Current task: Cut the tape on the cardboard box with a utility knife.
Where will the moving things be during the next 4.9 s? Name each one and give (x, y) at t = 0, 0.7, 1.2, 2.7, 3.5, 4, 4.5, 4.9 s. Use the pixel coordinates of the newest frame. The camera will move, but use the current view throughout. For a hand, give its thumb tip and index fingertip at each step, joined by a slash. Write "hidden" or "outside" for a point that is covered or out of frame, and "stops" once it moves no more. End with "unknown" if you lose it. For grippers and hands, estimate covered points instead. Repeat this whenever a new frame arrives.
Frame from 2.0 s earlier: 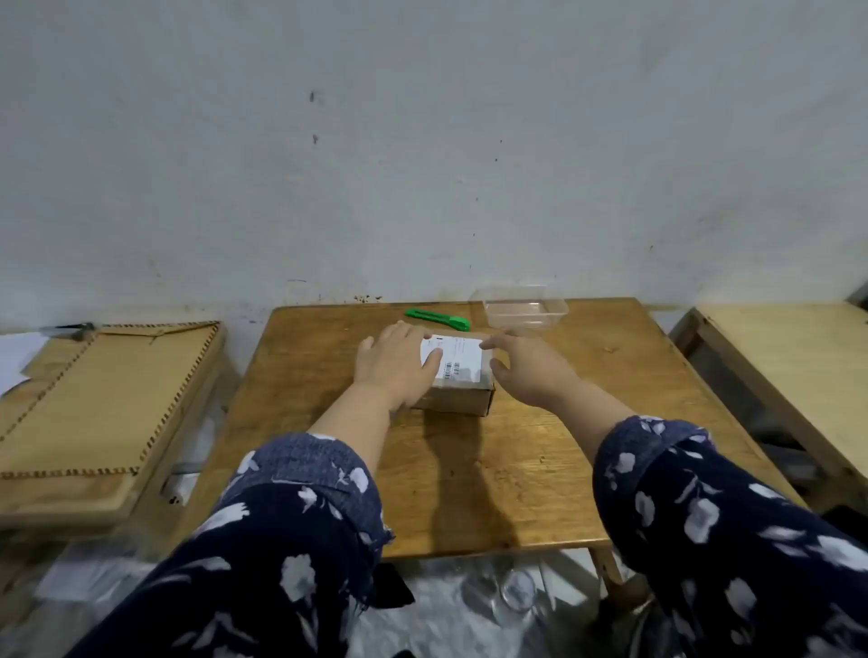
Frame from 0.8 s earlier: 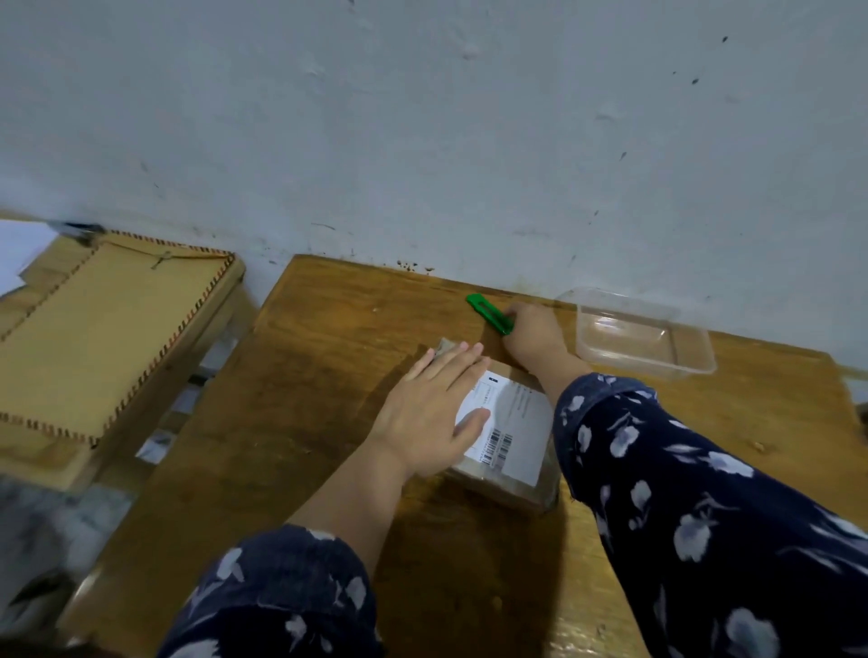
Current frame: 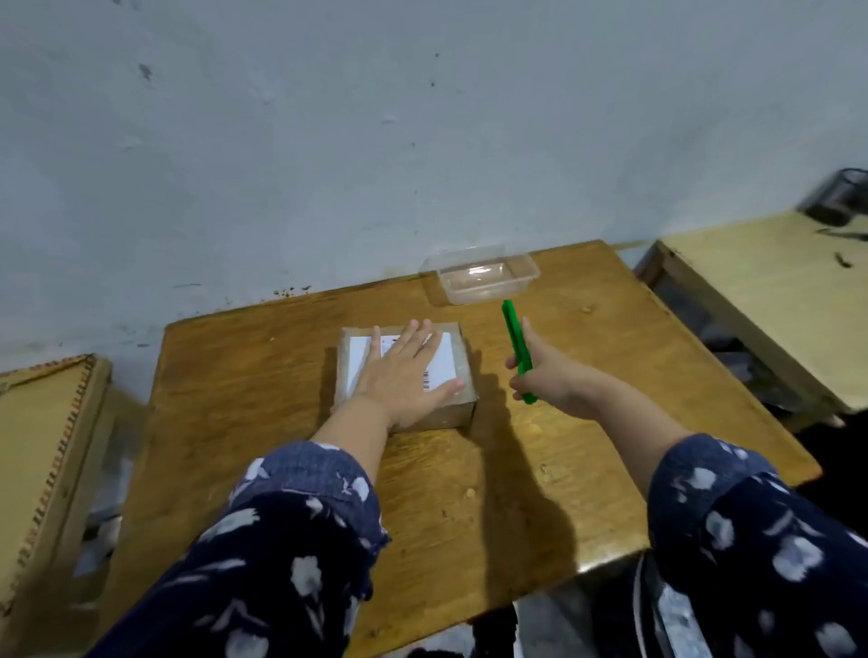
cardboard box with white label: (404, 376) (406, 373) (406, 374) (405, 376) (404, 376) (405, 378) (399, 366) (360, 348)
green utility knife: (519, 351) (501, 370) (498, 368) (506, 399) (516, 435) (529, 413) (483, 360) (426, 300)
left hand: (459, 375)/(438, 327) (474, 389)/(450, 328) (460, 377)/(448, 329) (460, 377)/(448, 329) (459, 377)/(446, 330) (457, 373)/(448, 330) (422, 354)/(415, 314) (394, 357)/(368, 310)
right hand: (510, 385)/(518, 317) (499, 375)/(501, 343) (499, 372)/(498, 340) (518, 406)/(505, 372) (529, 443)/(519, 402) (527, 417)/(539, 371) (477, 375)/(474, 359) (429, 313)/(423, 300)

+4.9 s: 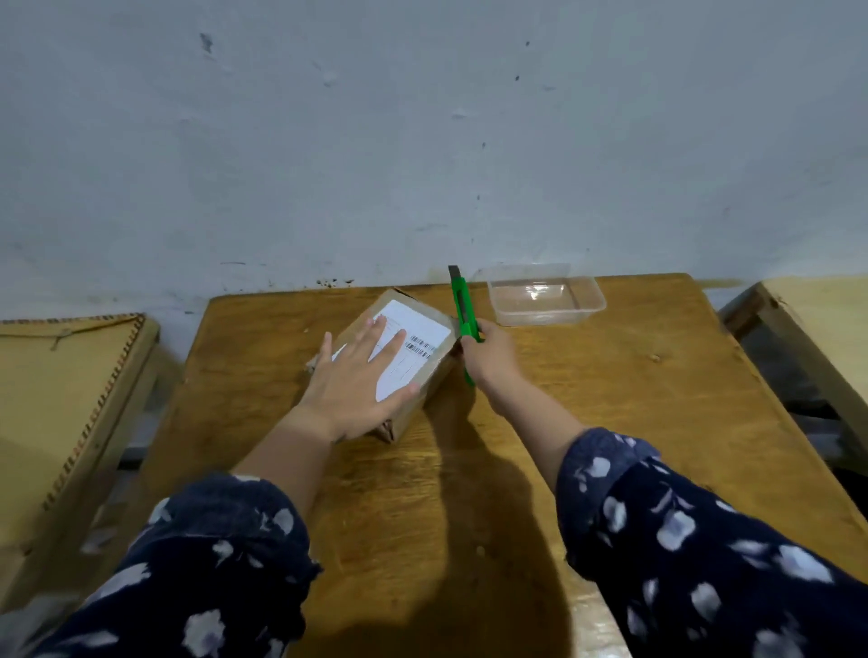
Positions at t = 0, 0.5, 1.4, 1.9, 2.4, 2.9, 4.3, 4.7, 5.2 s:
cardboard box with white label: (387, 361) (379, 346) (378, 344) (377, 345) (379, 348) (380, 349) (387, 358) (398, 356) (396, 360)
green utility knife: (467, 320) (457, 318) (465, 350) (463, 348) (461, 362) (458, 377) (460, 431) (508, 433) (397, 409)
left hand: (419, 380)/(402, 321) (435, 357)/(391, 301) (428, 354)/(389, 301) (428, 355)/(389, 302) (427, 359)/(391, 304) (426, 360)/(393, 306) (380, 399)/(366, 339) (392, 400)/(376, 341) (369, 405)/(367, 344)
right hand: (467, 335)/(463, 318) (461, 330)/(460, 306) (471, 355)/(474, 326) (471, 351)/(470, 325) (475, 376)/(472, 345) (471, 390)/(466, 358) (481, 433)/(469, 412) (521, 434)/(528, 403) (449, 391)/(430, 362)

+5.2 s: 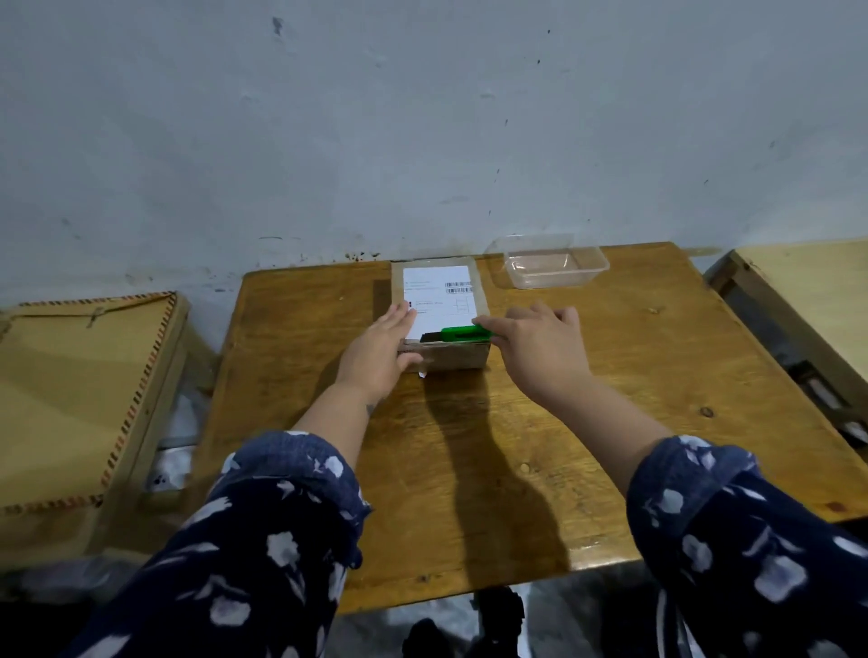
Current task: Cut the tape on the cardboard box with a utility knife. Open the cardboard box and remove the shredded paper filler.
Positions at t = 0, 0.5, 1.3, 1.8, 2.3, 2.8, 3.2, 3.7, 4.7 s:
cardboard box with white label: (439, 312) (438, 312) (440, 313) (442, 312) (442, 312) (443, 309) (443, 305) (442, 306) (398, 375)
green utility knife: (464, 334) (444, 332) (467, 332) (505, 332) (565, 300) (545, 291) (504, 287) (492, 310) (492, 310)
left hand: (417, 353)/(412, 299) (415, 353)/(409, 300) (412, 354)/(410, 301) (414, 352)/(410, 302) (472, 350)/(435, 292) (473, 346)/(435, 289) (472, 342)/(432, 290) (472, 342)/(432, 293) (331, 391)/(326, 350)
right hand: (498, 326)/(477, 305) (477, 329)/(453, 304) (500, 325)/(467, 300) (535, 320)/(506, 305) (571, 308)/(560, 296) (541, 314)/(546, 288) (494, 303)/(508, 292) (489, 264)/(486, 254) (449, 371)/(469, 346)

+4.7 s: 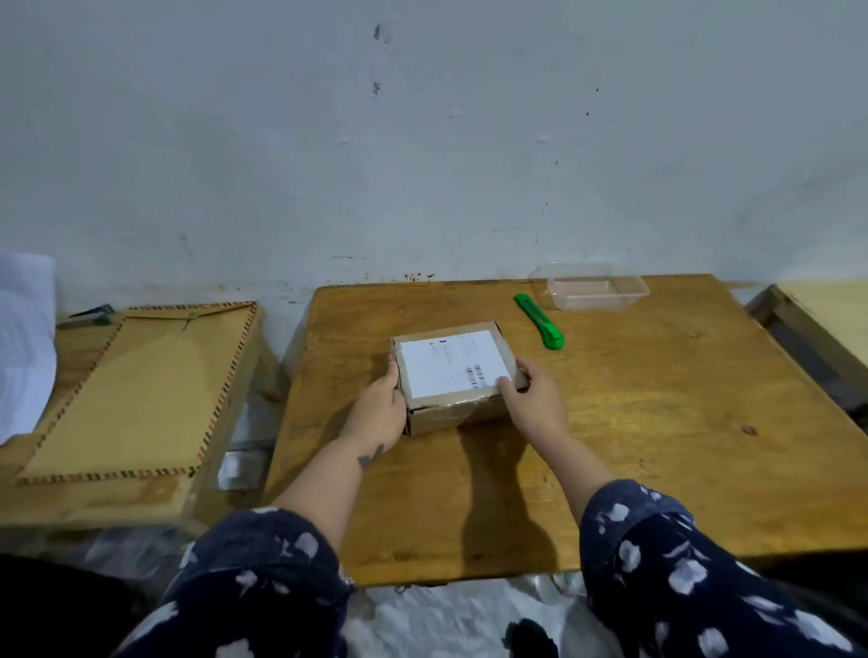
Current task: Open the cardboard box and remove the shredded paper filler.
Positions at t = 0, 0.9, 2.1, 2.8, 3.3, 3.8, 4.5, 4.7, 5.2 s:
cardboard box with white label: (456, 376) (439, 405) (442, 405) (444, 398) stops
green utility knife: (540, 320) (540, 320) (540, 320) (540, 320) (540, 320) (540, 320) (533, 323) (526, 330) (542, 393)
left hand: (398, 385)/(394, 351) (416, 415)/(382, 365) (452, 433)/(421, 367) (478, 418)/(489, 380) (473, 419)/(487, 382) (493, 394)/(474, 352) stops
right hand: (502, 375)/(519, 355) (479, 415)/(491, 396) (493, 430)/(514, 394) (507, 432)/(514, 401) (506, 427)/(508, 394) (541, 399)/(530, 369) (533, 348)/(544, 330) (526, 357)/(536, 333) (546, 414)/(552, 379)

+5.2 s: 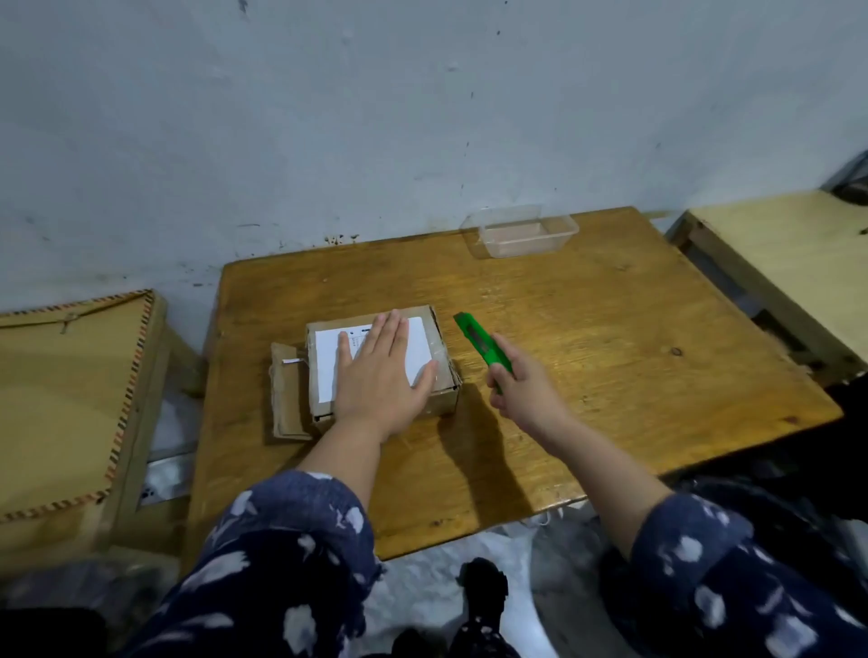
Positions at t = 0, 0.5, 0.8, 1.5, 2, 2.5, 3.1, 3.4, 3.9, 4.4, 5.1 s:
green utility knife: (484, 345) (474, 374) (474, 384) (477, 401) (513, 363) (489, 322) (436, 265) (435, 262) (439, 269) stops
left hand: (431, 356)/(403, 312) (432, 357)/(404, 312) (432, 357)/(404, 313) (433, 359)/(404, 314) (435, 360)/(405, 314) (434, 359)/(405, 313) (429, 349)/(400, 304) (430, 348)/(401, 304) (429, 346)/(403, 308) (363, 407)/(301, 352) (347, 302)/(282, 260)
right hand: (491, 366)/(493, 329) (482, 389)/(480, 347) (482, 399)/(473, 356) (485, 412)/(478, 369) (529, 373)/(529, 352) (488, 340)/(497, 324) (443, 274)/(451, 264) (439, 277)/(454, 255) (451, 335)/(446, 322) (428, 386)/(452, 341) (416, 261)/(439, 237)

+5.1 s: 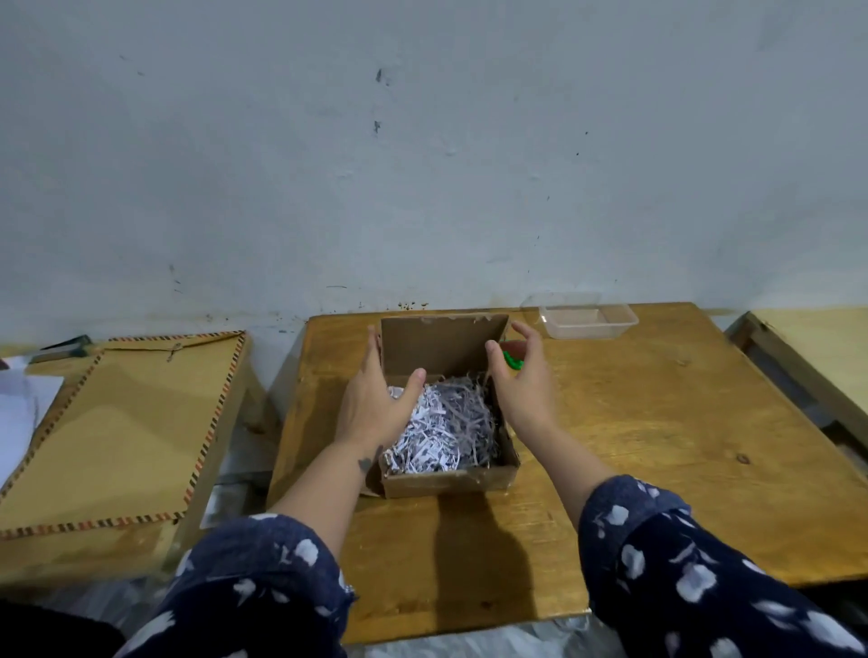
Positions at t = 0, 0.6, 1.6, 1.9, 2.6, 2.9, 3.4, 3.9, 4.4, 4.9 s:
bunch of white shredded paper: (441, 426) (441, 426) (438, 421) (438, 429) (433, 428) (436, 398) (454, 404) (479, 383) (575, 370) (636, 415)
left hand: (427, 369)/(374, 325) (416, 356)/(383, 306) (443, 461)/(424, 372) (433, 474)/(429, 386) (435, 447)/(425, 393) (445, 423)/(434, 367) (461, 431)/(446, 364) (467, 402)/(464, 335) (563, 394)/(563, 321) (630, 432)/(622, 374)
right hand: (492, 340)/(513, 320) (468, 318)/(475, 310) (446, 458)/(446, 369) (453, 468)/(438, 375) (435, 452)/(437, 397) (435, 430)/(438, 358) (459, 436)/(461, 359) (496, 413)/(491, 346) (574, 400)/(588, 333) (638, 436)/(642, 378)

